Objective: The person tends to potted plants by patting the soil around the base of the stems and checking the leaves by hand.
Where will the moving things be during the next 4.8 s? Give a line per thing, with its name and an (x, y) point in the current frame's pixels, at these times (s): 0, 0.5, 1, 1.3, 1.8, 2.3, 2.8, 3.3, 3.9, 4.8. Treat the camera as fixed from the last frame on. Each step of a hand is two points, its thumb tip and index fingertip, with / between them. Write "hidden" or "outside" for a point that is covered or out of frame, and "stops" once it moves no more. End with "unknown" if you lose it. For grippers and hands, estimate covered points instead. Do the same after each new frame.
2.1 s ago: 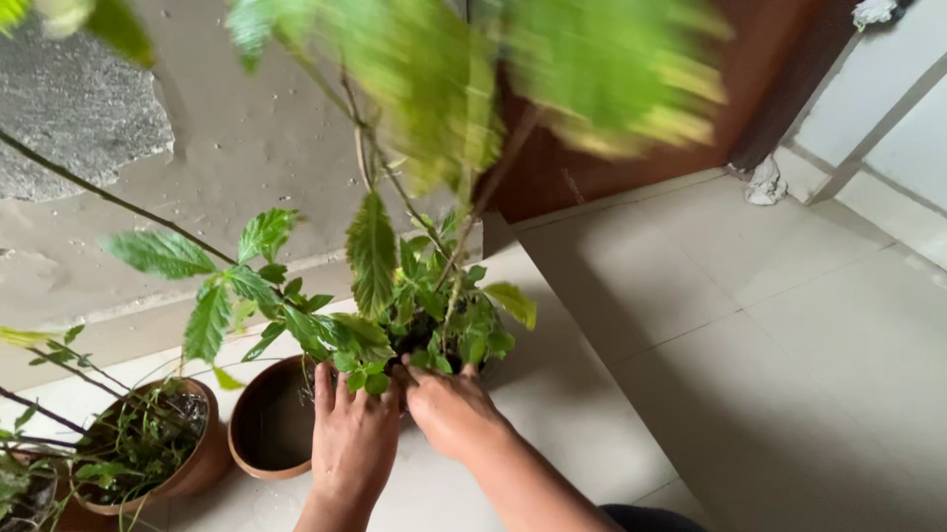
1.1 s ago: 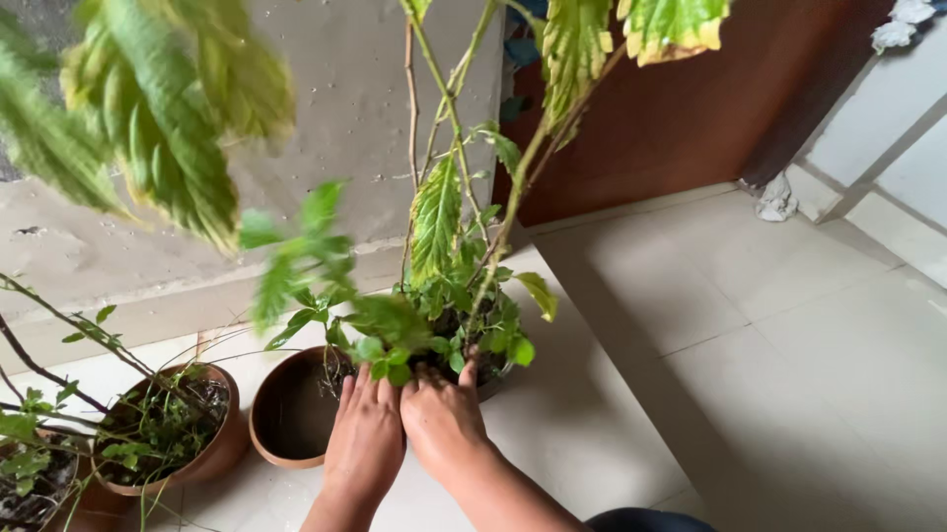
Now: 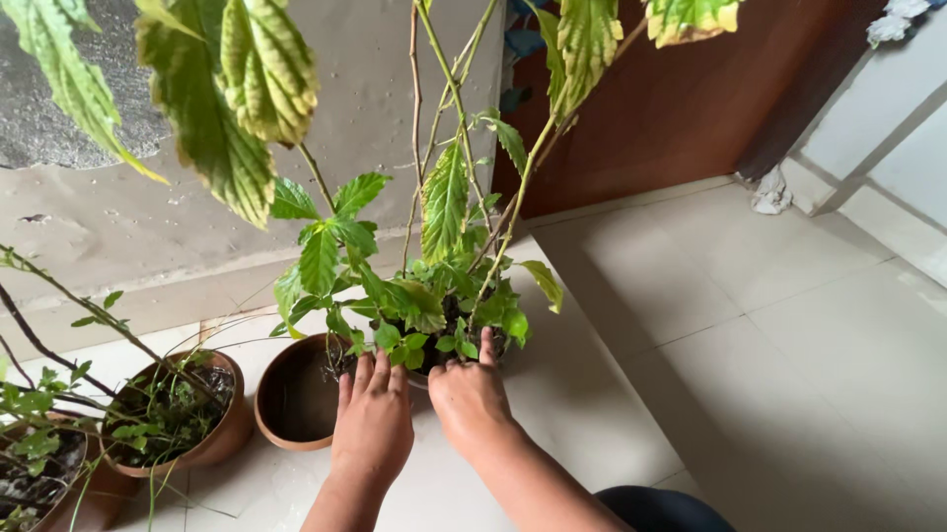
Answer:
white pot with tall leafy plant: (447, 334) (451, 328) (447, 331) (438, 332) (446, 322) (443, 327) (444, 330) (438, 321) (446, 313) (433, 317)
left hand: (398, 397)/(393, 364) (389, 371)/(367, 329) (392, 351)/(380, 345) (387, 375)/(383, 349) (396, 371)/(396, 349) (411, 381)/(402, 324) (426, 373)/(412, 342) (404, 362)/(405, 337) (429, 369)/(430, 347) (427, 380)/(409, 341)
right hand: (454, 389)/(449, 382) (417, 384)/(408, 361) (443, 396)/(406, 360) (461, 383)/(430, 362) (446, 386)/(422, 357) (443, 370)/(428, 339) (469, 373)/(457, 365) (471, 372)/(466, 374) (483, 373)/(473, 349) (452, 398)/(448, 357)

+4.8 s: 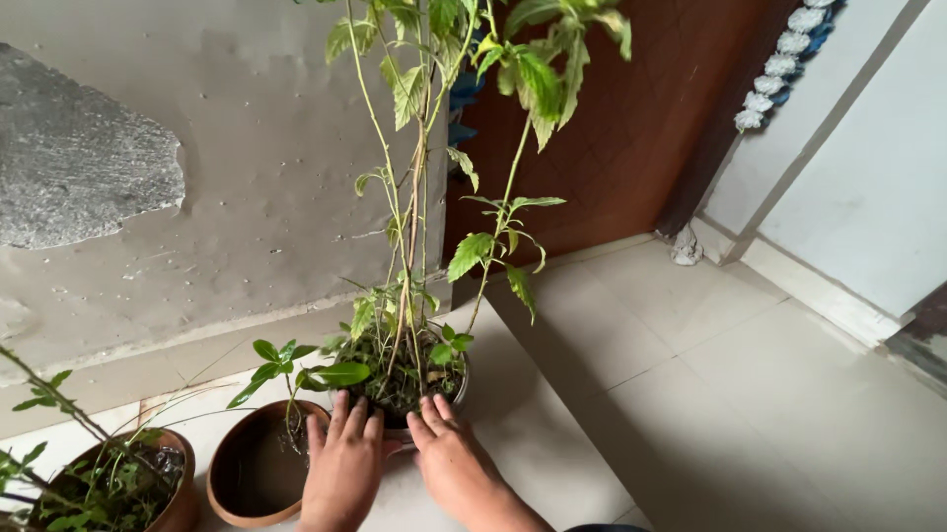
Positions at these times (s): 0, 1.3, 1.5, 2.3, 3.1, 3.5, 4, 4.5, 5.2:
left hand: (396, 440)/(376, 402) (373, 444)/(385, 409) (387, 448)/(391, 407) (384, 450)/(386, 408) (380, 462)/(381, 416) (381, 460)/(378, 426) (381, 445)/(352, 399) (387, 446)/(358, 405) (363, 457)/(360, 414)
right hand: (421, 457)/(415, 416) (405, 439)/(404, 428) (424, 439)/(411, 407) (418, 448)/(404, 414) (414, 448)/(403, 418) (412, 442)/(411, 435) (425, 432)/(419, 397) (415, 434)/(414, 416) (396, 450)/(388, 422)

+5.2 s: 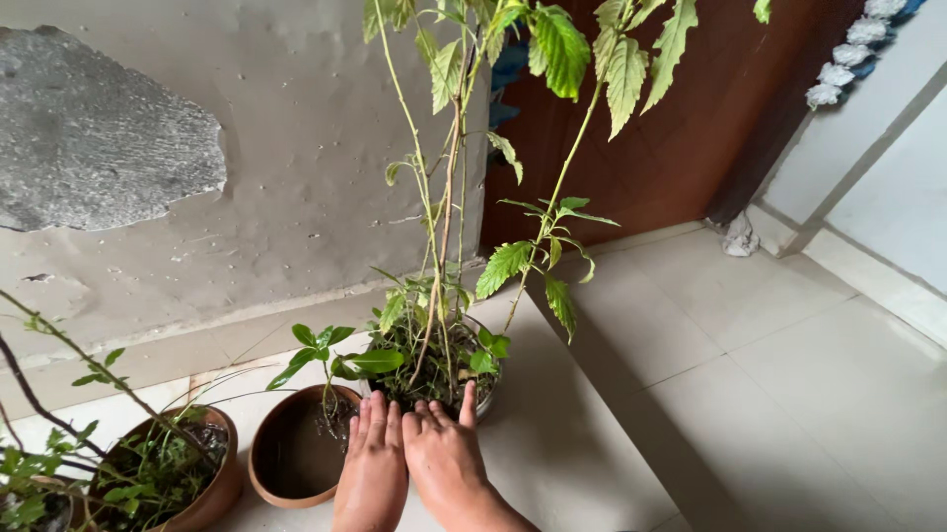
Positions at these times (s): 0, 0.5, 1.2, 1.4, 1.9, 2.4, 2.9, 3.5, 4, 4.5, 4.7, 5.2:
left hand: (392, 446)/(390, 404) (410, 444)/(405, 394) (361, 457)/(364, 393) (283, 502)/(287, 450) (287, 499)/(288, 466) (298, 491)/(306, 452) (286, 493)/(298, 455) (286, 504)/(297, 501) outside outside/(130, 500) outside/(141, 478) (170, 520)/(169, 496)
right hand: (424, 443)/(417, 414) (439, 440)/(427, 399) (417, 433)/(403, 401) (316, 501)/(296, 458) (326, 494)/(322, 483) (335, 485)/(334, 467) (332, 494)/(323, 483) (321, 493)/(325, 493) (340, 502)/(310, 469) (330, 499)/(309, 467) (335, 496)/(314, 469) (281, 494)/(269, 468)

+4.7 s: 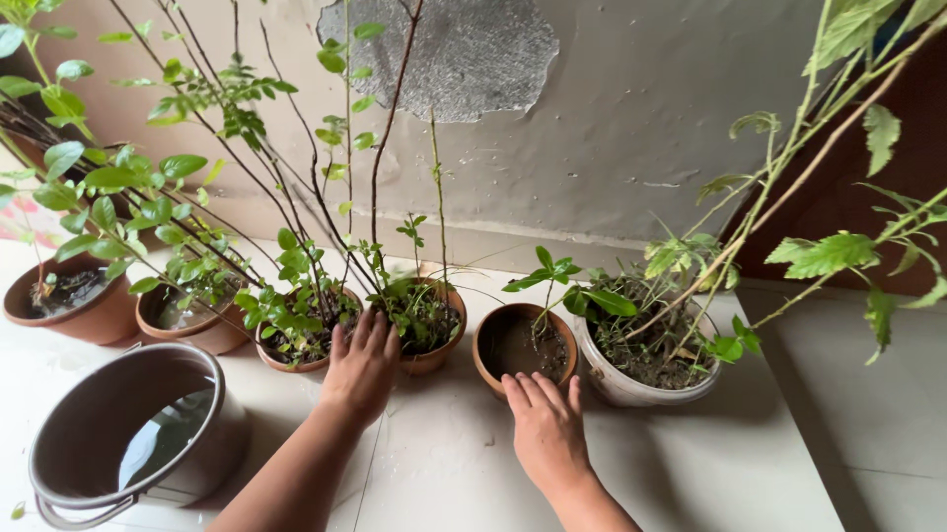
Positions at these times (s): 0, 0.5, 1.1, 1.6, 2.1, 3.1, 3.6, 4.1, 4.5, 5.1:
left hand: (387, 373)/(391, 319) (396, 360)/(395, 342) (400, 359)/(399, 350) (406, 362)/(403, 354) (397, 365)/(404, 350) (465, 383)/(461, 329) (443, 404)/(451, 344) (430, 378)/(432, 378) (336, 365)/(334, 360) (325, 379)/(312, 341)
right hand: (524, 407)/(511, 377) (496, 383)/(489, 358) (434, 356)/(429, 340) (434, 363)/(430, 349) (428, 389)/(416, 360) (543, 411)/(535, 370) (549, 396)/(541, 391) (501, 405)/(489, 391) (384, 391)/(359, 368) (341, 381)/(333, 345)

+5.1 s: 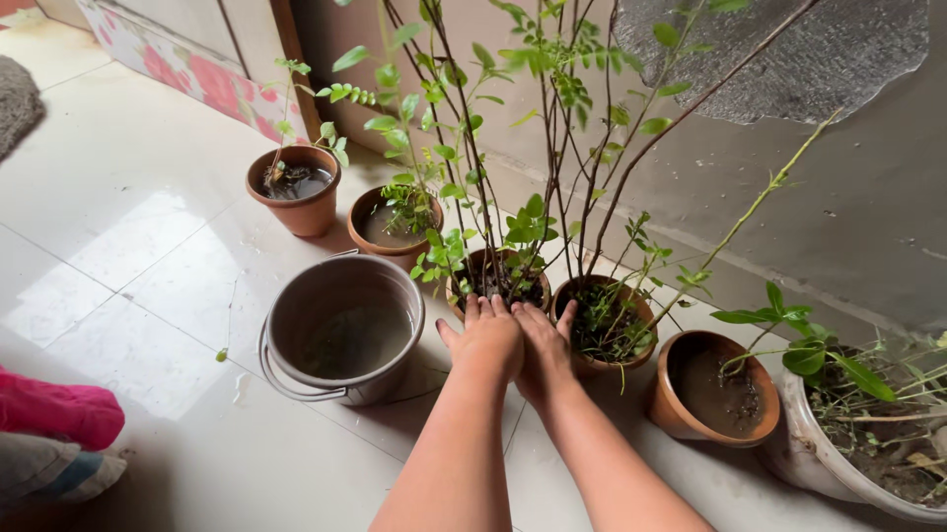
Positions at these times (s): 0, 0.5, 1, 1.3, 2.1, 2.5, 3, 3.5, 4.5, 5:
left hand: (501, 334)/(492, 293) (506, 334)/(504, 301) (515, 318)/(504, 305) (528, 271)/(508, 209) (564, 299)/(546, 248) (596, 370)/(593, 330) (592, 369)/(590, 330) (656, 382)/(647, 372) (703, 372)/(729, 316) (658, 397)/(686, 332)
right hand: (505, 340)/(506, 303) (496, 347)/(500, 309) (520, 360)/(505, 310) (599, 387)/(590, 337) (640, 388)/(621, 366) (665, 396)/(634, 345) (633, 384)/(612, 345) (704, 436)/(701, 392) (723, 442)/(728, 352) (727, 436)/(714, 369)

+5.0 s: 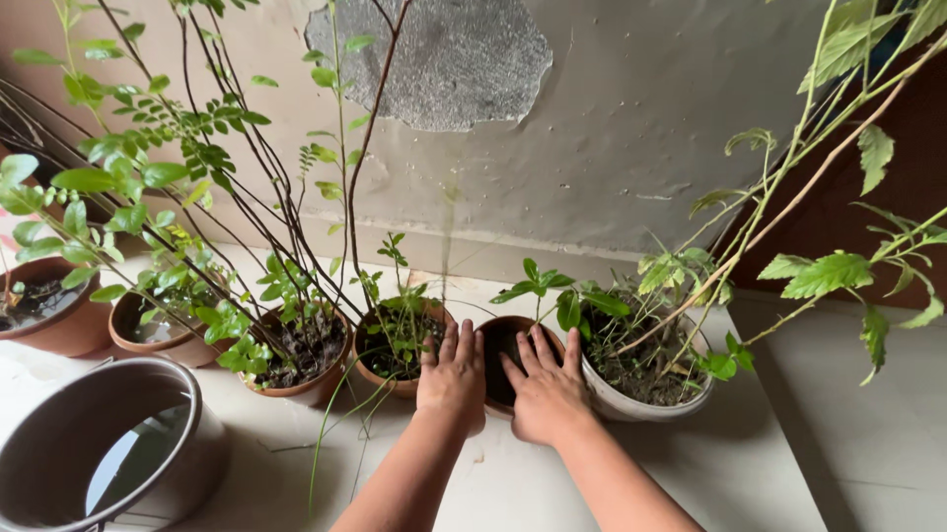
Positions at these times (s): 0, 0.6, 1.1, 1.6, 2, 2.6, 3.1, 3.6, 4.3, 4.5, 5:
left hand: (466, 399)/(474, 329) (454, 327)/(455, 272) (418, 333)/(410, 275) (450, 376)/(448, 369) (432, 392)/(423, 335) (425, 376)/(431, 355) (423, 377)/(432, 367) (426, 385)/(430, 363) (388, 398)/(389, 396) (344, 405)/(348, 400) (270, 396)/(273, 385)
right hand: (525, 412)/(506, 354) (550, 405)/(535, 322) (549, 407)/(547, 338) (494, 416)/(497, 357) (508, 403)/(486, 373) (503, 410)/(486, 376) (508, 404)/(487, 371) (501, 406)/(491, 373) (414, 388)/(400, 372) (423, 384)/(405, 370) (415, 397)/(413, 363)

